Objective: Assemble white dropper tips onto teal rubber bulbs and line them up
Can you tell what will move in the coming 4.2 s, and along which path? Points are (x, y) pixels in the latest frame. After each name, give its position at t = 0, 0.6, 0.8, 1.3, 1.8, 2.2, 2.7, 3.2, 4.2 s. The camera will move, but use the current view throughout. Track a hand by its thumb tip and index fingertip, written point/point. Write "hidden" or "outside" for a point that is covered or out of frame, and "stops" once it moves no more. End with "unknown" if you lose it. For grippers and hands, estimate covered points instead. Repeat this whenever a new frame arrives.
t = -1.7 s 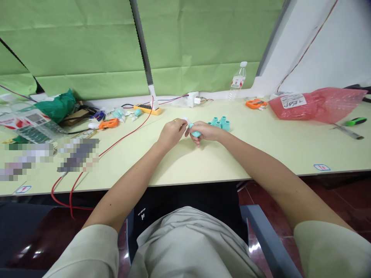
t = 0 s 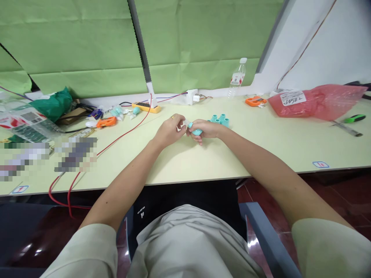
teal rubber bulb: (197, 131) (197, 134) (197, 133) (197, 131) (192, 128) (194, 129) (202, 115) (214, 101) (218, 101)
white dropper tip: (187, 124) (189, 127) (189, 126) (188, 123) (186, 117) (187, 117) (199, 101) (214, 86) (217, 88)
left hand: (184, 127)/(185, 123) (184, 128)/(187, 130) (184, 127)/(186, 127) (183, 124)/(184, 125) (181, 123)/(181, 124) (184, 121)/(181, 122) (189, 124)/(186, 121) (190, 133)/(192, 132) (199, 129)/(202, 128)
right hand: (188, 133)/(189, 135) (191, 138)/(193, 139) (190, 135)/(193, 137) (189, 132)/(190, 135) (185, 127)/(188, 129) (186, 128)/(188, 129) (195, 112)/(197, 113) (206, 101)/(211, 102) (209, 101)/(214, 103)

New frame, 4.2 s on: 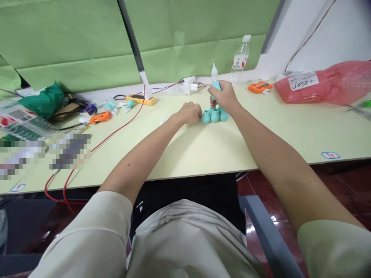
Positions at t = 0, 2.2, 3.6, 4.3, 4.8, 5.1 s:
teal rubber bulb: (216, 87) (214, 91) (201, 98) stops
white dropper tip: (214, 73) (210, 76) (202, 98) stops
left hand: (197, 120)/(200, 119) (198, 102)/(198, 103) (190, 93)/(190, 94) (191, 95)/(190, 98) stops
right hand: (205, 88)/(212, 90) (204, 93)/(211, 95) (190, 97)/(197, 96) (189, 98)/(197, 96) (191, 97)/(196, 96) (191, 97)/(194, 95)

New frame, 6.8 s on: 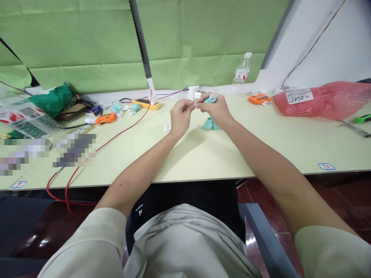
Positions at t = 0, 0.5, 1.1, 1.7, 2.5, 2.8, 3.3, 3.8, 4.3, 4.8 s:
teal rubber bulb: (210, 100) (211, 100) (205, 104) (199, 116) (199, 115) (200, 115) (198, 117) stops
white dropper tip: (214, 97) (215, 96) (203, 104) (197, 117) (197, 115) (198, 114) (196, 116) stops
small clear cap: (195, 103) (196, 103) (181, 100) (163, 101) stops
left hand: (194, 106)/(195, 106) (197, 106)/(197, 106) (183, 101)/(182, 100) (166, 100)/(165, 100) stops
right hand: (196, 105)/(200, 104) (198, 106)/(200, 105) (203, 113)/(202, 111) (203, 126)/(201, 122) stops

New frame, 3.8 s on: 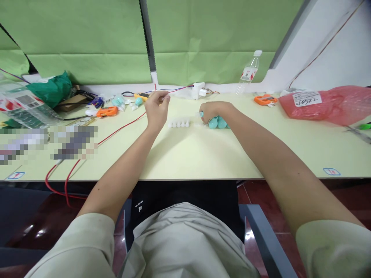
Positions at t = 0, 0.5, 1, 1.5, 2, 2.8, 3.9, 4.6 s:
small clear cap: (168, 96) (168, 96) (168, 95) (168, 96) (168, 95) (168, 95) (167, 94) (187, 130)
left hand: (170, 94)/(170, 95) (170, 94)/(169, 95) (170, 94)/(170, 95) (170, 94)/(170, 95) (170, 94)/(169, 95) (170, 93)/(169, 94) (168, 94)/(169, 94) (183, 135)/(186, 136)

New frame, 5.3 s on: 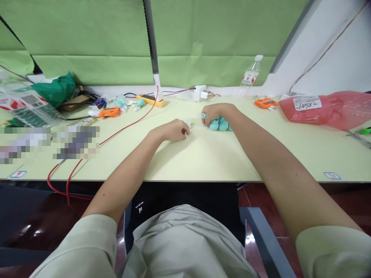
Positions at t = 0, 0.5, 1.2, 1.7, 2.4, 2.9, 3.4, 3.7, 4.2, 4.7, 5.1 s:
teal rubber bulb: (204, 117) (207, 100) (198, 126) (197, 135) (195, 132) (193, 134) (193, 135) (193, 135) (220, 98) (215, 114) (212, 117)
white dropper tip: (202, 116) (204, 97) (194, 124) (193, 123) (166, 101) (166, 123) (166, 124) stops
left hand: (183, 138)/(188, 139) (164, 130)/(166, 127) (165, 130)/(167, 124) (194, 121)/(197, 119) (167, 98)/(168, 102) (163, 118)/(166, 118) (165, 120)/(169, 119) (165, 119)/(168, 119) (158, 113)/(161, 115) stops
right hand: (208, 128)/(205, 124) (200, 114)/(204, 111) (188, 138)/(195, 136) (198, 136)/(191, 134) (190, 141)/(189, 137) (188, 145)/(187, 142) (188, 145)/(187, 142) (189, 145)/(187, 142) (215, 101)/(213, 100) (216, 114)/(211, 111) (214, 117)/(209, 115)

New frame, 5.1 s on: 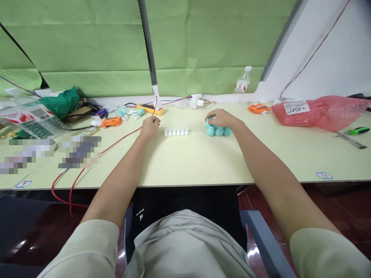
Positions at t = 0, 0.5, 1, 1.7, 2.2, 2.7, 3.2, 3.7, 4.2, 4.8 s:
left hand: (158, 121)/(161, 123) (158, 121)/(161, 123) (157, 120)/(161, 123) (157, 119)/(160, 123) (157, 119)/(159, 126) (160, 127)/(162, 127) stops
right hand: (211, 123)/(206, 121) (210, 122)/(206, 122) (210, 123)/(208, 124) (209, 123)/(209, 124) (206, 113)/(208, 120) (168, 163)/(177, 165) (162, 166)/(171, 169) (161, 166)/(170, 168) (162, 165)/(171, 168) (166, 157)/(172, 160)

